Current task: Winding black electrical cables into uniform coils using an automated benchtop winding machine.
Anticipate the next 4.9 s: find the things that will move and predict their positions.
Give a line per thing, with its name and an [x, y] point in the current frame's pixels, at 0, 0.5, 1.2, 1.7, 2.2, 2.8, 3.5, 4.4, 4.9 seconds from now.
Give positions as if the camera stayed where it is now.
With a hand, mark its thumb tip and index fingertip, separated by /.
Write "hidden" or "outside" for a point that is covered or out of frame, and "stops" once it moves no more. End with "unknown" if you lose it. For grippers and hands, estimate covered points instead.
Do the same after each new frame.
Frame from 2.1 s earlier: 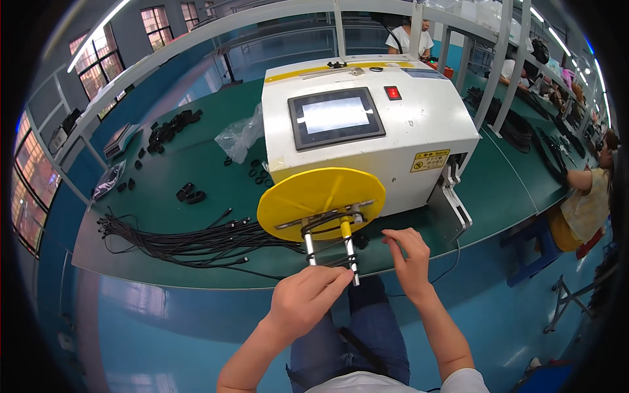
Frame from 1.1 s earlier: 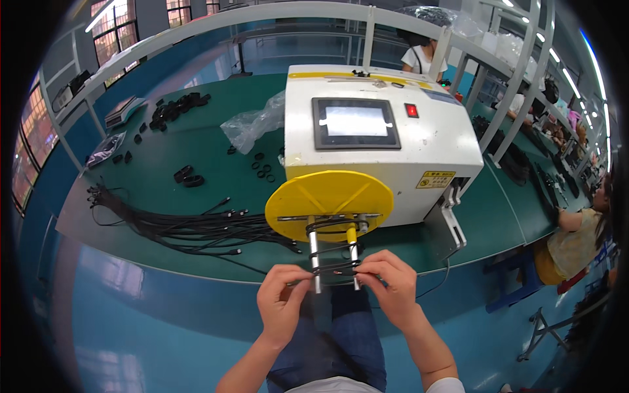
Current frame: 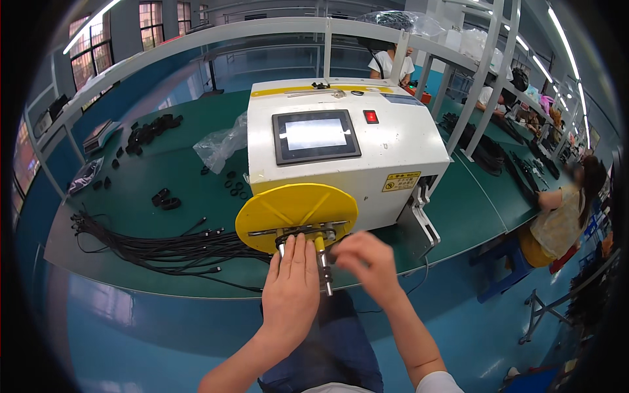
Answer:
black cable with connectors: [324, 267] [323, 263] [322, 272] [322, 268] [325, 263] [321, 265] [323, 272] [323, 333] [282, 322]
left hand: [309, 273]/[309, 244] [308, 277]/[306, 246] [309, 287]/[303, 246] [310, 287]/[304, 245] [311, 270]/[308, 227] [313, 279]/[310, 238] [314, 271]/[314, 269] [321, 338]/[315, 325] [290, 334]/[302, 315]
right hand: [337, 260]/[337, 251] [336, 246]/[338, 241] [343, 247]/[346, 241] [345, 248]/[344, 237] [330, 253]/[326, 241] [328, 269]/[325, 260] [340, 269]/[335, 259] [332, 337]/[327, 323] [314, 338]/[306, 344]

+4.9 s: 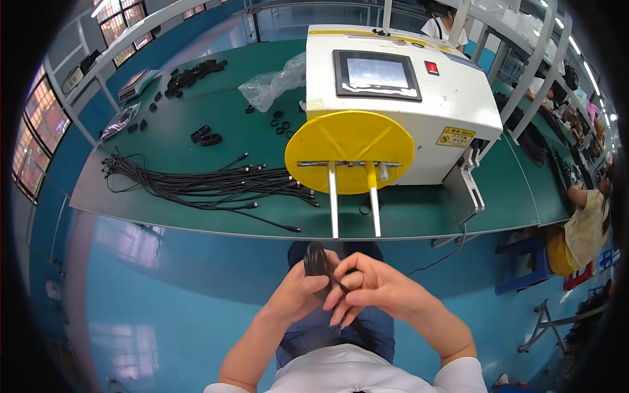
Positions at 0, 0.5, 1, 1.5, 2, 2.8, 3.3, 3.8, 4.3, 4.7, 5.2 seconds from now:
black cable with connectors: [317, 263] [317, 267] [330, 269] [328, 278] [340, 278] [336, 271] [339, 270] [337, 267] [337, 267] [335, 263] [330, 271]
left hand: [324, 278]/[338, 260] [331, 278]/[342, 250] [321, 277]/[340, 256] [313, 261]/[316, 239] [326, 276]/[332, 250] [338, 279]/[338, 249] [340, 274]/[348, 247] [328, 259]/[341, 248] [329, 257]/[339, 244] [337, 265]/[341, 244] [317, 262]/[330, 240]
right hand: [349, 285]/[339, 291] [324, 293]/[323, 285] [329, 291]/[328, 281] [336, 289]/[332, 282] [333, 283]/[331, 274] [345, 271]/[347, 261] [344, 271]/[346, 262] [346, 271]/[346, 256] [345, 272]/[346, 264] [345, 266]/[346, 260] [347, 265]/[339, 257]

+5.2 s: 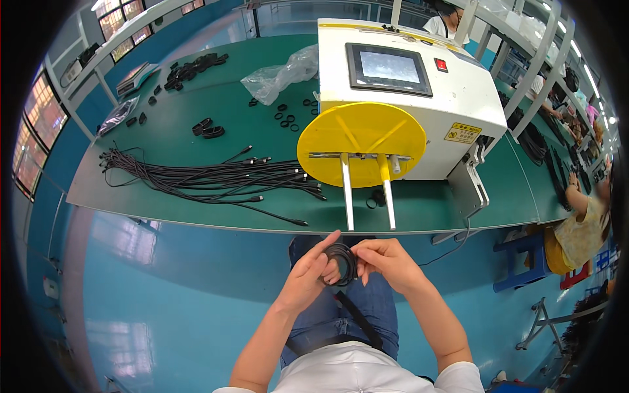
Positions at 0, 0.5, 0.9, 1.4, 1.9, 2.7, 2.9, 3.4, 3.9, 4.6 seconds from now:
black cable with connectors: [339, 264] [340, 264] [337, 266] [339, 260] [338, 266] [329, 264] [335, 263] [311, 270] [312, 294] [309, 285]
left hand: [326, 256]/[339, 233] [329, 259]/[326, 227] [331, 263]/[324, 235] [330, 256]/[330, 233] [336, 272]/[339, 244] [345, 271]/[350, 262] [337, 261]/[334, 248] [199, 248]/[224, 258] [163, 257]/[174, 258] [148, 260]/[159, 257]
right hand: [356, 258]/[347, 251] [343, 271]/[338, 266] [340, 274]/[335, 266] [349, 262]/[345, 250] [336, 277]/[331, 273] [344, 256]/[333, 244] [348, 261]/[343, 243] [387, 266]/[380, 266] [452, 267]/[451, 271] [437, 272]/[433, 272]

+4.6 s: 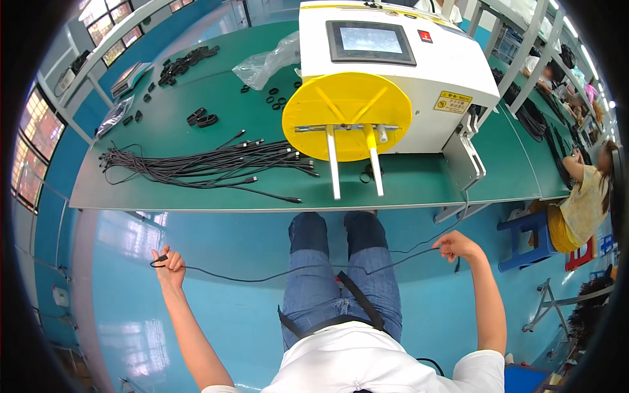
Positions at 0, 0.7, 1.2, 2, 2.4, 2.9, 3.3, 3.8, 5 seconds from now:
black cable with connectors: [310, 266] [374, 271] [377, 278] [334, 287] stops
black cable with connectors: hidden hidden hidden hidden [246, 184] [217, 187] [232, 202] [341, 154] [320, 112]
left hand: [151, 252]/[162, 248] [332, 279]/[332, 263] [339, 275]/[337, 263] [251, 171]/[246, 166] [244, 166]/[238, 162] [217, 181]/[216, 176] [189, 181]/[190, 167] [322, 166]/[330, 163] [336, 111]/[333, 109]
right hand: [439, 250]/[434, 250] [435, 261]/[430, 259] [425, 261]/[427, 247] [298, 227]/[288, 220] [290, 218]/[281, 207] [309, 260]/[301, 251] [482, 268]/[469, 269] [411, 168]/[405, 160] [376, 149]/[379, 143]

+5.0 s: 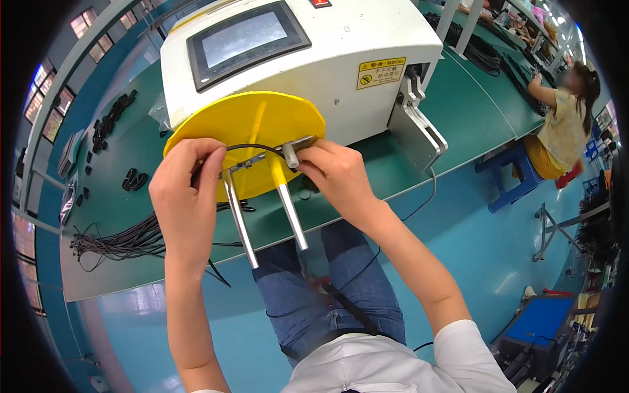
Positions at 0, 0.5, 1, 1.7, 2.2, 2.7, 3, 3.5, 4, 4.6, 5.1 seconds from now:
black cable with connectors: [211, 157] [204, 167] [182, 209] [183, 232] [182, 227] [179, 230] [179, 227] [174, 221] [181, 227] [188, 224] [192, 235]
left hand: [221, 154]/[217, 154] [222, 157]/[216, 155] [179, 212]/[190, 218] [186, 232]/[193, 235] [181, 228]/[188, 232] [176, 229]/[184, 234] [177, 227]/[184, 232] [166, 222]/[176, 225] [176, 228]/[184, 230] [185, 225]/[190, 226] [189, 236]/[195, 238]
right hand: [299, 165]/[300, 157] [299, 165]/[299, 157] [304, 164]/[303, 156] [329, 154]/[325, 147] [305, 172]/[311, 165] [302, 171]/[309, 164] [302, 175]/[308, 171] [293, 167]/[307, 169] [300, 169]/[314, 169] [320, 161]/[324, 158] [311, 172]/[317, 164]

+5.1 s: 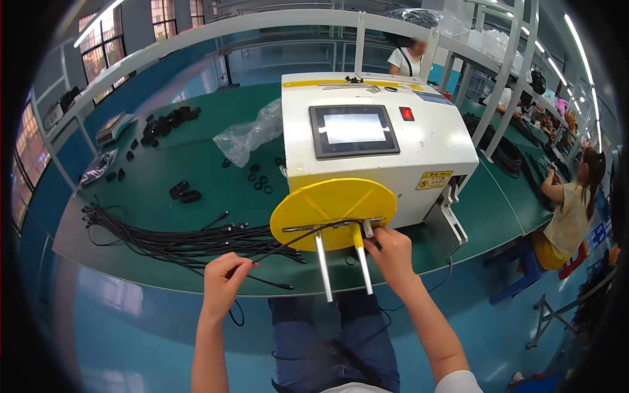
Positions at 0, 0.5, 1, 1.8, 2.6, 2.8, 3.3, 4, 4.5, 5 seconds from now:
black cable with connectors: [250, 264] [237, 276] [240, 289] [244, 331] [202, 345] [188, 297] [231, 277] [224, 270] [223, 271] [274, 275]
left hand: [248, 264]/[252, 267] [234, 274]/[239, 285] [241, 289]/[247, 293] [200, 270]/[193, 280] [103, 343]/[90, 326] [77, 260]/[71, 248] [235, 279]/[238, 262] [219, 273]/[223, 274] [220, 273]/[223, 273] [273, 279]/[275, 270]
right hand: [363, 242]/[370, 237] [362, 240]/[370, 236] [268, 303]/[268, 301] [254, 290]/[246, 303] [254, 277]/[247, 291] [250, 269]/[241, 281] [245, 265]/[237, 270] [320, 312]/[312, 311] [317, 315]/[309, 315] unknown

